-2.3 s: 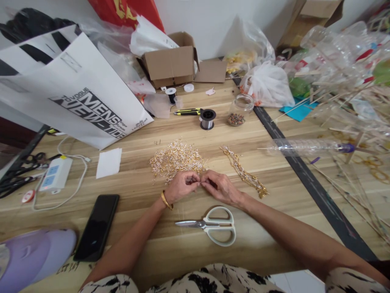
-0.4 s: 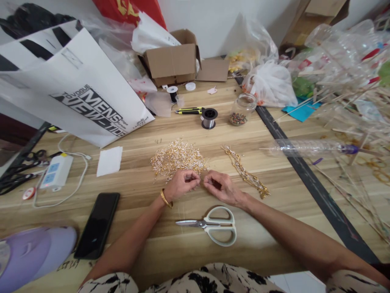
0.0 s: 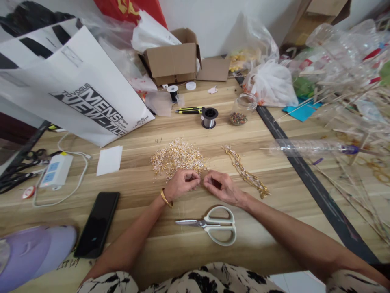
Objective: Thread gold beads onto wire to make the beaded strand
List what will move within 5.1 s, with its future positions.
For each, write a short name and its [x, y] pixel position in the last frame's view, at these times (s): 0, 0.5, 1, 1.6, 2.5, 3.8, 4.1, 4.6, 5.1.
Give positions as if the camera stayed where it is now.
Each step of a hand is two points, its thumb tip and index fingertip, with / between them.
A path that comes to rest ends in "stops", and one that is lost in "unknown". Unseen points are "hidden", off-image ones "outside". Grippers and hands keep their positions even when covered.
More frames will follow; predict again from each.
thin wire with threaded gold beads: [202, 181] [202, 181] [202, 181] [202, 182] [200, 185] [198, 187] [198, 187] [199, 187] [197, 190]
right hand: [206, 184]/[206, 188] [206, 183]/[206, 186] [206, 182]/[205, 184] [206, 183]/[205, 184] [204, 187]/[202, 182] [198, 187]/[200, 190] [200, 187]/[201, 191] [204, 181]/[204, 184] [204, 182]/[205, 184]

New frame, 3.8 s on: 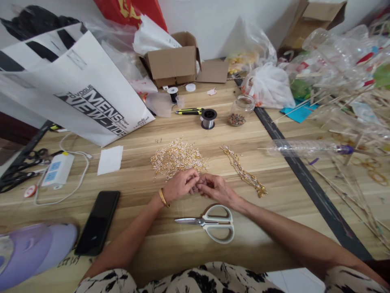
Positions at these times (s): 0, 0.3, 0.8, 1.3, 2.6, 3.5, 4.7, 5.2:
thin wire with threaded gold beads: [197, 186] [197, 186] [198, 186] [195, 189] [188, 192] [190, 191] [186, 193] [184, 194]
left hand: [200, 179]/[198, 184] [201, 179]/[198, 185] [196, 183]/[200, 186] [196, 184]/[202, 189] [177, 191]/[178, 196] [189, 183]/[187, 186] [187, 179]/[186, 183] [186, 176]/[184, 179]
right hand: [197, 186]/[199, 189] [199, 186]/[200, 189] [202, 180]/[203, 183] [202, 181]/[204, 183] [201, 183]/[201, 184] stops

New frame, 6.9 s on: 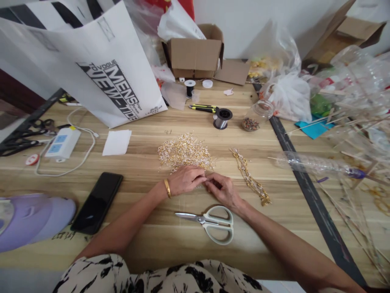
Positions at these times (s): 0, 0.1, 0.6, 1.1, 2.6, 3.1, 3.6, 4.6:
left hand: [206, 179]/[201, 182] [207, 180]/[201, 183] [206, 180]/[202, 182] [206, 178]/[201, 181] [196, 187]/[197, 190] [191, 189]/[199, 191] [187, 187]/[193, 185] [179, 183]/[178, 188]
right hand: [205, 183]/[204, 183] [206, 183]/[204, 184] [205, 183]/[205, 184] [206, 182]/[204, 183] [212, 176]/[212, 177] [210, 175]/[211, 176] [208, 183]/[206, 184] [205, 188]/[207, 191]

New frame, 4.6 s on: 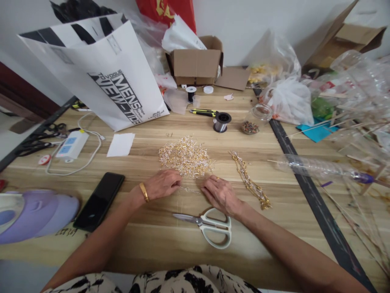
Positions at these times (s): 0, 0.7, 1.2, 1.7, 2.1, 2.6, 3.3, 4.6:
left hand: [178, 184]/[176, 189] [193, 171]/[191, 174] [203, 166]/[203, 166] [198, 164]/[196, 167] [198, 165]/[196, 168] [197, 164]/[197, 166] [198, 163]/[199, 165] [205, 180]/[202, 179]
right hand: [203, 190]/[205, 193] [203, 188]/[202, 189] [203, 187]/[201, 188] [203, 188]/[201, 188] [206, 185]/[204, 187] [206, 183]/[205, 186] [207, 182]/[207, 185] [208, 179]/[208, 182]

